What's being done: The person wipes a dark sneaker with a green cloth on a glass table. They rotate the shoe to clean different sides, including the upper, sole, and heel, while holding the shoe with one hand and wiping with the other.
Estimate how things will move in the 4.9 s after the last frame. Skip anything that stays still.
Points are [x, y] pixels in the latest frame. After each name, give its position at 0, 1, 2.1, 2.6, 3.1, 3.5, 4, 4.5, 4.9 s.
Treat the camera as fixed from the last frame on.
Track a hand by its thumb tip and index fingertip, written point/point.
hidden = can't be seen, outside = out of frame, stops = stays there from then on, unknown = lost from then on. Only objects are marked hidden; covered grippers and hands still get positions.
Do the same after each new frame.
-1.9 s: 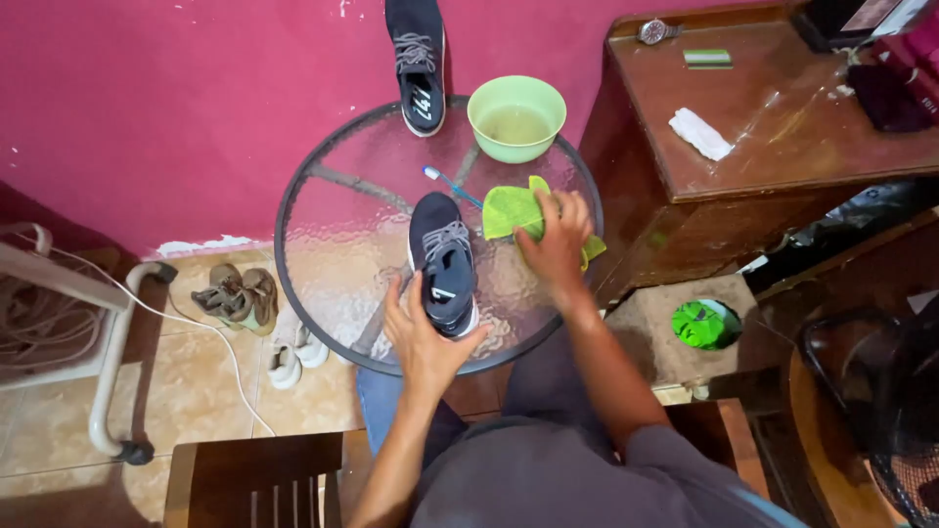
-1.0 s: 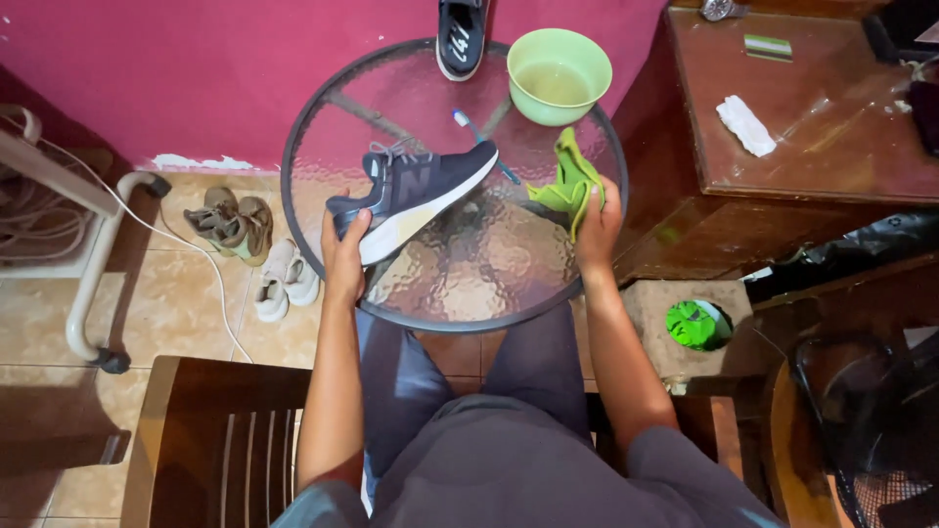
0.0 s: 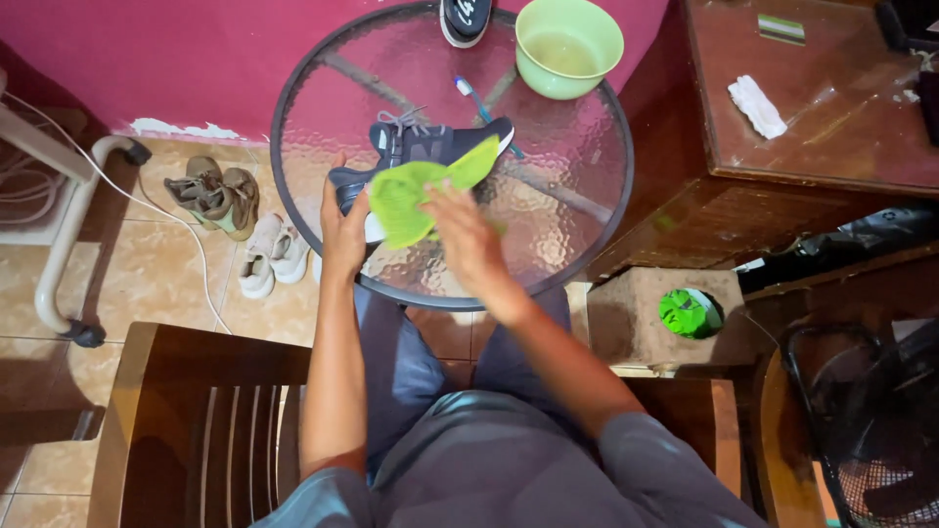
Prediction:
navy sneaker with white sole and gray laces: [421, 158] [427, 160] [433, 180] [421, 187] [426, 191] [436, 186] stops
lime green cloth: [421, 195] [413, 180] [391, 236] [462, 186] [484, 180] [409, 196] [411, 230] [399, 247] [385, 228]
right hand: [436, 218]/[420, 206] [416, 220]/[397, 196] [404, 256]/[377, 254] [470, 218]/[459, 220] [484, 201]/[476, 202] [440, 196]/[411, 173] [443, 224]/[415, 215] [423, 242]/[403, 241] [385, 252]/[379, 256]

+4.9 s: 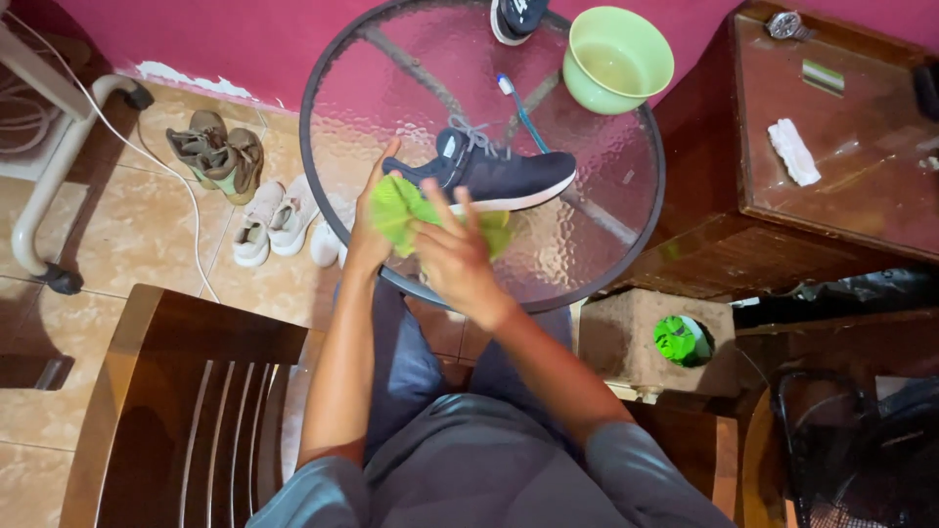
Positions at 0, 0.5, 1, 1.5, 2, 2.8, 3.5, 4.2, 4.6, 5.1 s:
navy sneaker with white sole and gray laces: [477, 179] [467, 176] [465, 174] [474, 169] [470, 165] [441, 166] [429, 170] [442, 165] [433, 162] [434, 161]
lime green cloth: [417, 217] [450, 224] [470, 232] [420, 214] [440, 203] [408, 221] [511, 203] [527, 192] [509, 243] [502, 224]
left hand: [399, 180]/[394, 141] [390, 167]/[392, 138] [391, 169]/[391, 140] [394, 174]/[390, 138] [387, 168]/[387, 139] [367, 191]/[370, 186] [446, 192]/[423, 199] [485, 197]/[467, 219] [477, 194]/[466, 222] [479, 185]/[472, 210]
right hand: [414, 241]/[407, 245] [472, 224]/[453, 212] [499, 226]/[475, 206] [441, 222]/[418, 195] [434, 231]/[433, 221] [431, 243]/[420, 215] [524, 215]/[519, 197] [523, 200]/[520, 218] [547, 227]/[542, 231] [485, 238]/[490, 258]

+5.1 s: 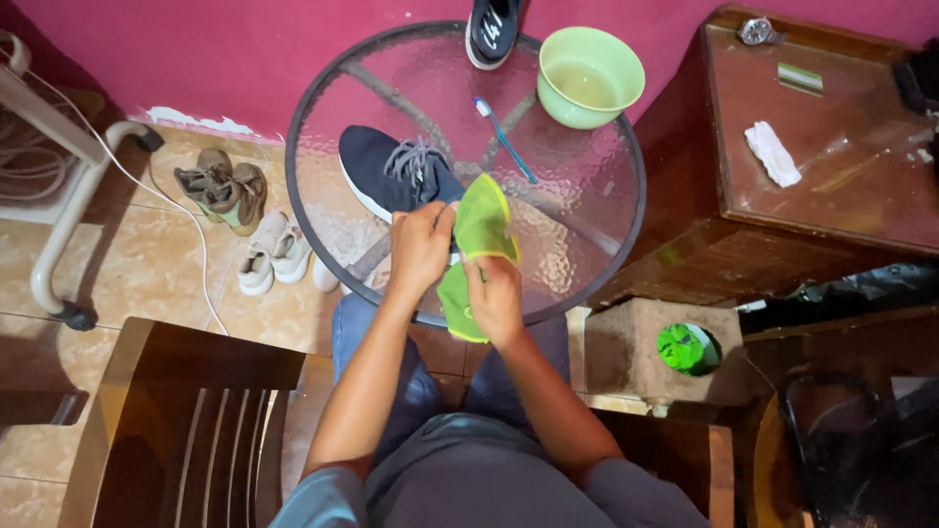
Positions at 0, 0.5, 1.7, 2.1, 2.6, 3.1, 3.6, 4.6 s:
navy sneaker with white sole and gray laces: [406, 186] [397, 182] [401, 206] [402, 198] [398, 197] [395, 194] [397, 194] [398, 210]
lime green cloth: [480, 242] [478, 230] [517, 220] [523, 230] [497, 228] [515, 206] [518, 213] [510, 210]
left hand: [452, 206]/[449, 231] [454, 198]/[454, 216] [493, 180]/[469, 195] [490, 161]/[471, 180] [484, 155]/[470, 173] [483, 152]/[471, 170] [484, 150]/[474, 165] [484, 164]/[466, 180]
right hand: [464, 257]/[471, 275] [476, 233]/[477, 220] [493, 236]/[489, 235] [536, 240]/[530, 247] [478, 253]/[472, 251] [481, 226]/[483, 234] [495, 229]/[490, 240] [472, 239]/[466, 210]

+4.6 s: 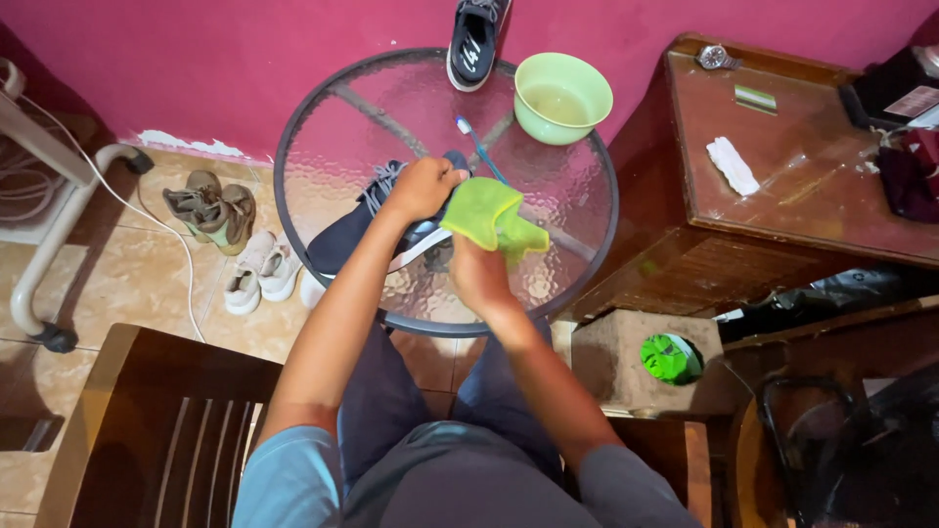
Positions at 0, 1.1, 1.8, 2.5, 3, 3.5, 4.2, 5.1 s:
lime green cloth: [491, 219] [474, 233] [474, 228] [464, 223] [479, 235] [467, 235] [454, 237] [462, 229]
left hand: [467, 175]/[450, 190] [448, 189]/[440, 197] [450, 192]/[444, 198] [456, 167]/[443, 193] [453, 160]/[443, 200] [455, 168]/[444, 201] stops
right hand: [456, 247]/[450, 219] [437, 272]/[420, 253] [425, 240]/[419, 241] [419, 238]/[408, 229] [450, 261]/[448, 253] [427, 285]/[430, 272] [415, 273]/[405, 261] [433, 269]/[419, 247]

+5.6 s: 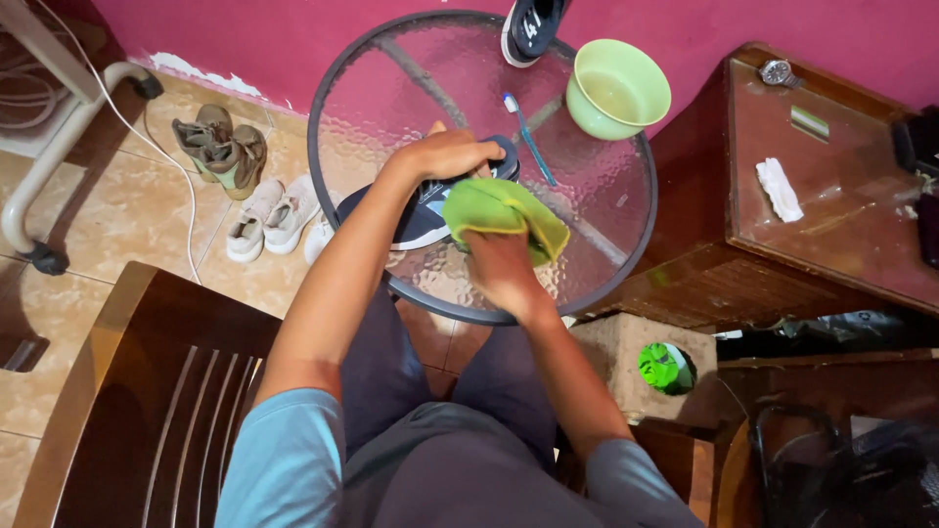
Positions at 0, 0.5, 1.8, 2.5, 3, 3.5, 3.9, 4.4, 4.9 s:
lime green cloth: [505, 216] [514, 229] [500, 229] [479, 238] [493, 231] [484, 234] [491, 226] [493, 229] [549, 221]
left hand: [507, 150]/[489, 184] [511, 151]/[491, 184] [428, 259]/[393, 195] [418, 253]/[393, 199] [426, 256]/[413, 211] [436, 258]/[419, 217] [429, 257]/[424, 213] [427, 259]/[424, 210] [416, 262]/[383, 197]
right hand: [472, 255]/[465, 240] [482, 264]/[473, 251] [465, 254]/[444, 225] [453, 275]/[435, 262] [467, 262]/[448, 250] [443, 262]/[423, 246] [455, 258]/[441, 233] [449, 258]/[439, 228] [505, 254]/[504, 233]

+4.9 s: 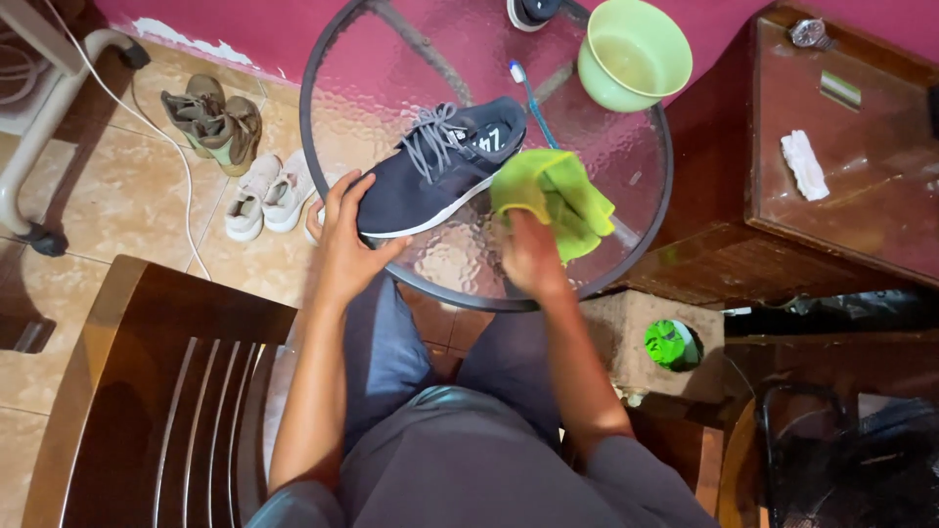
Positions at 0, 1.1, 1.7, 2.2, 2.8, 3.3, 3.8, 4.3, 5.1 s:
navy sneaker with white sole and gray laces: [436, 167] [439, 161] [455, 136] [450, 141] [446, 140] [446, 141] [447, 140] [452, 142] [454, 138]
lime green cloth: [553, 198] [543, 217] [533, 200] [502, 209] [465, 217] [469, 206] [493, 202] [502, 200] [473, 225]
left hand: [412, 247]/[374, 178] [416, 235]/[369, 181] [419, 198]/[370, 176] stops
right hand: [506, 233]/[505, 211] [521, 256]/[518, 223] [469, 191]/[469, 166] [468, 212]/[454, 181] [439, 220]/[405, 187] [471, 219]/[437, 193] [508, 221]/[491, 178] [525, 209]/[506, 156] [478, 228]/[454, 186]

